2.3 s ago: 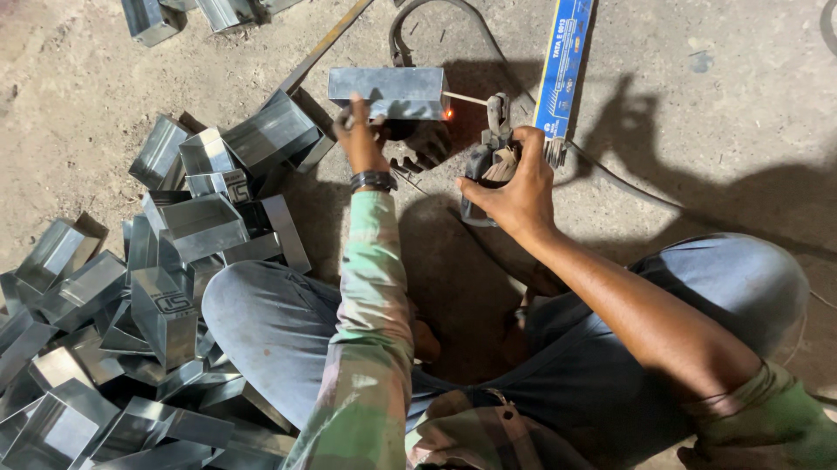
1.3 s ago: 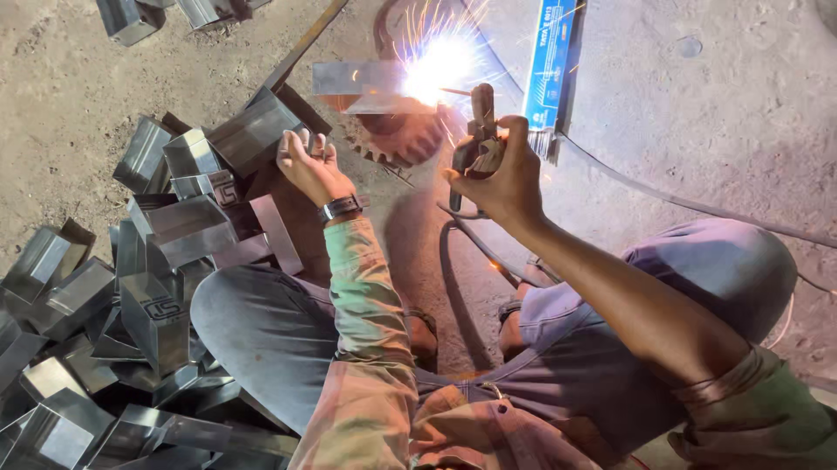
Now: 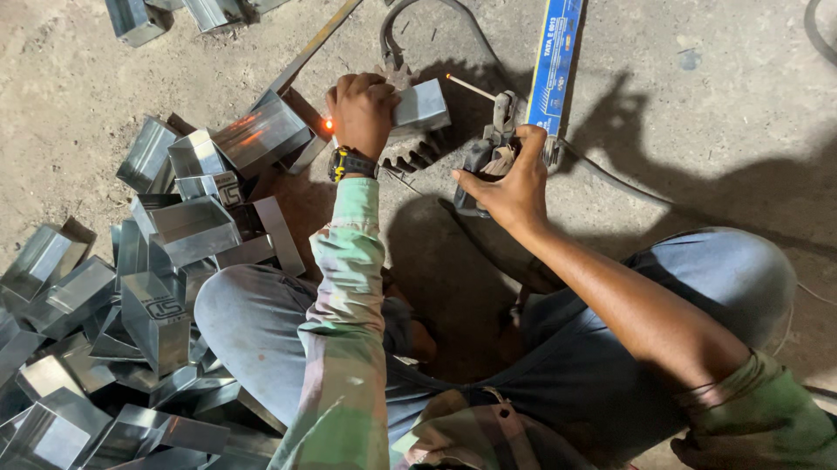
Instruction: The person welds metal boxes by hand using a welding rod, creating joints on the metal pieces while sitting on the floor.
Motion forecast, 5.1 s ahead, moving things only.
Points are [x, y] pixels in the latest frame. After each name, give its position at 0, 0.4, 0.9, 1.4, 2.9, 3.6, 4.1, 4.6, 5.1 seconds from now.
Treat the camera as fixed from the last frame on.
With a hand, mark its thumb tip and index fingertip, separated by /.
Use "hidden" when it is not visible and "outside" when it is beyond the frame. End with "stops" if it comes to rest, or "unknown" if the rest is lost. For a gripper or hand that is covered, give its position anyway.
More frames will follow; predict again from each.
electrode holder with welding rod: [492, 148] [490, 147] [491, 147] [489, 146] [553, 98] [528, 103] [524, 113] [501, 149] [481, 144]
galvanized metal box: [262, 134] [262, 134] [262, 134] [262, 134] [262, 134] [266, 124] [289, 136] [317, 160] [358, 100]
left hand: [393, 96]/[389, 91] [317, 90]/[315, 85] [305, 91]/[304, 81] [309, 92]/[308, 82] [346, 89]/[346, 66] [320, 143]/[315, 135] [345, 156]/[342, 150] [328, 149]/[313, 138] [356, 90]/[333, 80]
right hand: [459, 171]/[517, 133] [458, 174]/[515, 131] [455, 174]/[509, 136] [455, 175]/[506, 136] [523, 102]/[588, 86] [503, 115]/[559, 85] [500, 124]/[553, 88] [471, 155]/[527, 117] [455, 165]/[505, 119]

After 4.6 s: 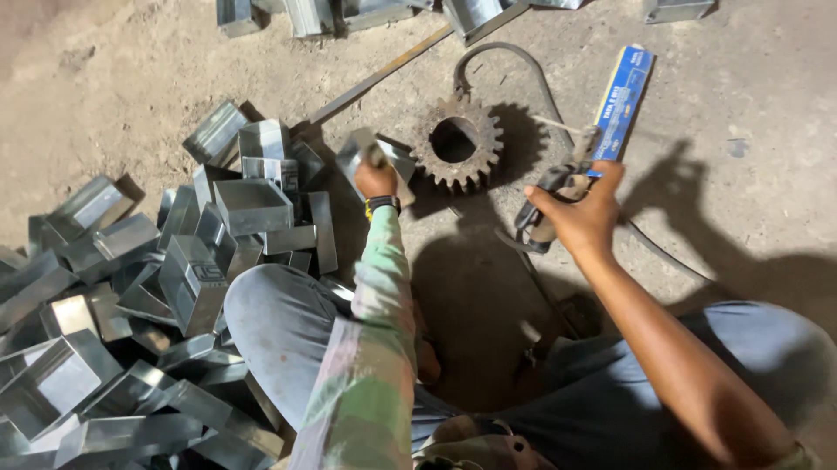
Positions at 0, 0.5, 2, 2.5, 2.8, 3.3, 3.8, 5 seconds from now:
electrode holder with welding rod: [560, 189] [543, 181] [534, 171] [553, 167] [551, 170] [539, 175] [540, 176] [553, 169]
galvanized metal box: [379, 164] [437, 118] [451, 118] [443, 111] [454, 136] [458, 135] [458, 135] [450, 136]
galvanized metal box: [366, 163] [400, 150] stops
left hand: [381, 160]/[371, 146] [425, 112]/[406, 99] [376, 162]/[360, 160] [414, 105]/[412, 104] [444, 112]/[449, 107] [432, 108]/[430, 106] [380, 95]/[377, 94] [451, 160]/[451, 119]
right hand: [530, 189]/[591, 165] [513, 195]/[570, 163] [504, 195]/[544, 161] [520, 178]/[578, 153] [516, 181]/[576, 156] [507, 192]/[565, 162] [508, 193]/[558, 164] [517, 179]/[577, 155]

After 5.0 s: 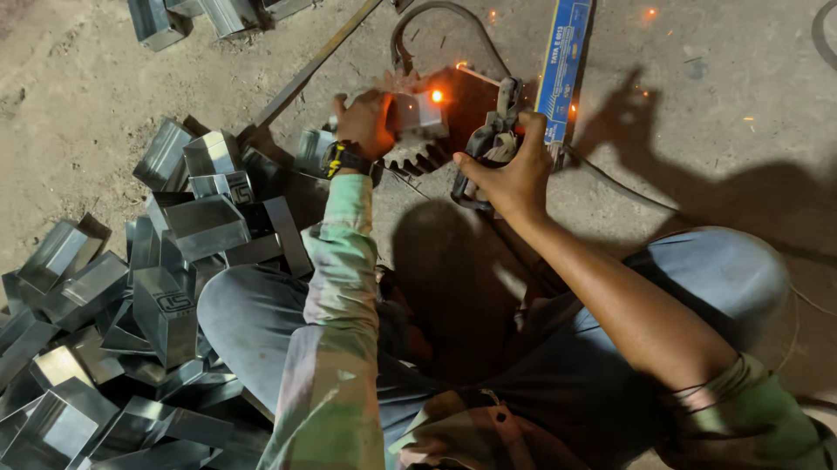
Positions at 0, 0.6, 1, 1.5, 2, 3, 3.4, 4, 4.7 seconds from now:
electrode holder with welding rod: [492, 137] [485, 140] [480, 147] [479, 148] [478, 146] [485, 145] [489, 136] [489, 143] [484, 149]
galvanized metal box: [390, 117] [400, 137] [386, 102] [386, 95] [386, 95] [386, 95] [383, 97] [395, 116] [389, 123]
left hand: [401, 142]/[390, 98] [391, 113]/[397, 126] [386, 100]/[384, 110] [343, 116]/[330, 120] [314, 126]/[299, 127] [337, 119]/[326, 122] [356, 91]/[344, 89] [406, 98]/[405, 95] [307, 88]/[301, 81]
right hand: [458, 155]/[513, 117] [452, 162]/[504, 125] [453, 169]/[501, 128] [453, 171]/[497, 130] [454, 170]/[492, 131] [458, 165]/[496, 127] [458, 156]/[507, 124] [460, 166]/[514, 128] [454, 171]/[501, 133]

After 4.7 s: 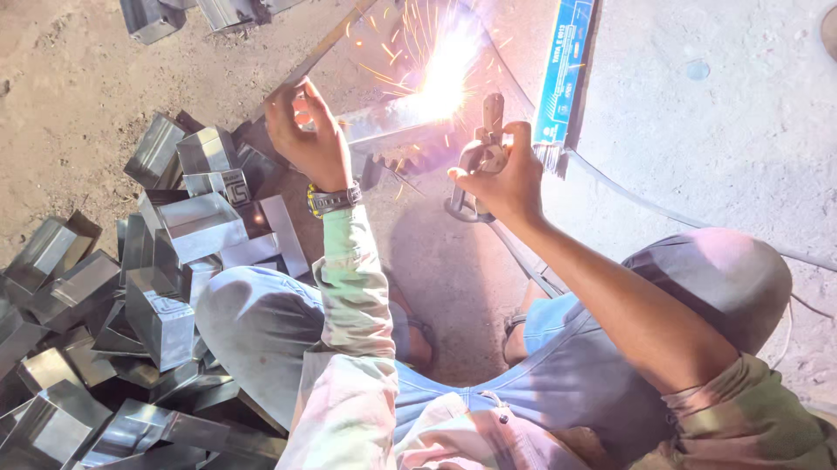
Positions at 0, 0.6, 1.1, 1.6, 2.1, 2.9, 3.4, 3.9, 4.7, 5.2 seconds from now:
electrode holder with welding rod: [484, 150] [486, 150] [535, 100] [532, 108] [520, 114] [498, 134] [478, 152] stops
galvanized metal box: [390, 123] [390, 123] [402, 135] hidden hidden hidden hidden hidden hidden hidden
galvanized metal box: [326, 151] [326, 151] [326, 151] [326, 160] [326, 164] [334, 110] [387, 112] [384, 102] stops
left hand: [308, 86]/[303, 79] [324, 81]/[320, 74] [403, 140]/[399, 131] outside [360, 189]/[340, 170] [378, 119]/[373, 122] [439, 139]/[433, 130] [323, 152]/[311, 141] [303, 155]/[290, 147] [319, 149]/[304, 144]
right hand: [454, 172]/[502, 135] [456, 166]/[505, 132] [500, 105]/[562, 92] [502, 106]/[562, 92] [488, 118]/[545, 100] [471, 145]/[523, 116] [453, 168]/[499, 126] [449, 176]/[492, 134] stops

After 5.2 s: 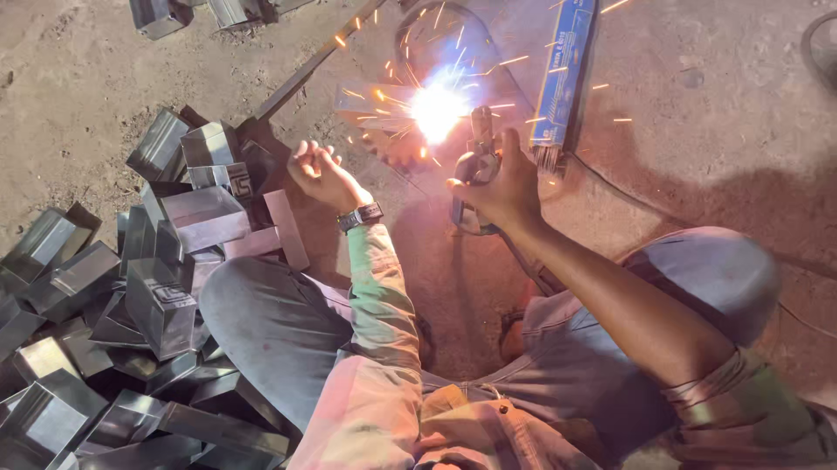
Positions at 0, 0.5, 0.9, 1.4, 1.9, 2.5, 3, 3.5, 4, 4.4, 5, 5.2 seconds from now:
electrode holder with welding rod: [479, 162] [490, 150] [492, 150] [484, 152] [482, 154] [480, 153] [503, 131] [495, 134] [484, 137] [479, 145] stops
galvanized metal box: [388, 107] [386, 109] [398, 125] [398, 124] [398, 124] [398, 124] [397, 119] [392, 122] [396, 128] [388, 102] stops
left hand: [319, 151]/[304, 145] [362, 96]/[343, 90] [403, 90]/[402, 89] [368, 92]/[369, 88] [324, 109]/[320, 100] [336, 115]/[329, 106] [403, 136]/[397, 92] [404, 152]/[405, 144] [370, 104]/[377, 109] [374, 96]/[374, 95] [327, 148]/[319, 148] [326, 148]/[319, 147]
right hand: [451, 183]/[493, 145] [464, 162]/[512, 133] [465, 163]/[515, 133] [456, 174]/[505, 136] [455, 171]/[498, 140] [449, 172]/[492, 136] [470, 142]/[526, 116] [464, 148]/[516, 117] [454, 156]/[502, 122] [457, 164]/[498, 128] [455, 169]/[491, 132] [455, 170]/[495, 139]

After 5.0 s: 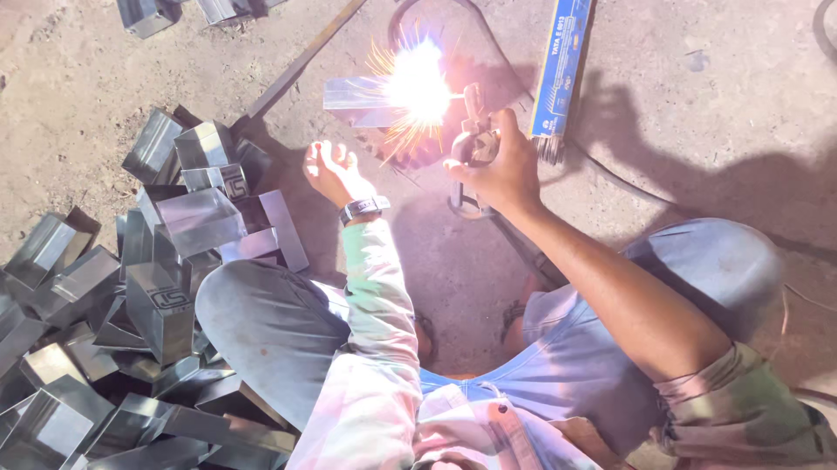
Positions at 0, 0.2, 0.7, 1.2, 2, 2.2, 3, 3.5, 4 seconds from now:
electrode holder with welding rod: [473, 141] [475, 142] [476, 143] [482, 136] [478, 138] [476, 143] [478, 144] [477, 145] [491, 123]
galvanized metal box: [379, 101] [379, 101] [379, 101] [379, 101] [392, 114] stops
left hand: [322, 146]/[314, 146] [321, 146]/[313, 146] [331, 142]/[325, 141] [345, 131]/[344, 129] [400, 88]/[396, 89] [397, 94]/[396, 89] [288, 88]/[276, 75] [292, 96]/[282, 85] [347, 81]/[326, 66]
right hand: [450, 165]/[485, 125] [450, 166]/[490, 132] [449, 164]/[487, 130] [457, 150]/[498, 117] [452, 157]/[505, 119] [449, 160]/[502, 123] [448, 158]/[493, 129] [447, 161]/[496, 127] [463, 133]/[519, 104]

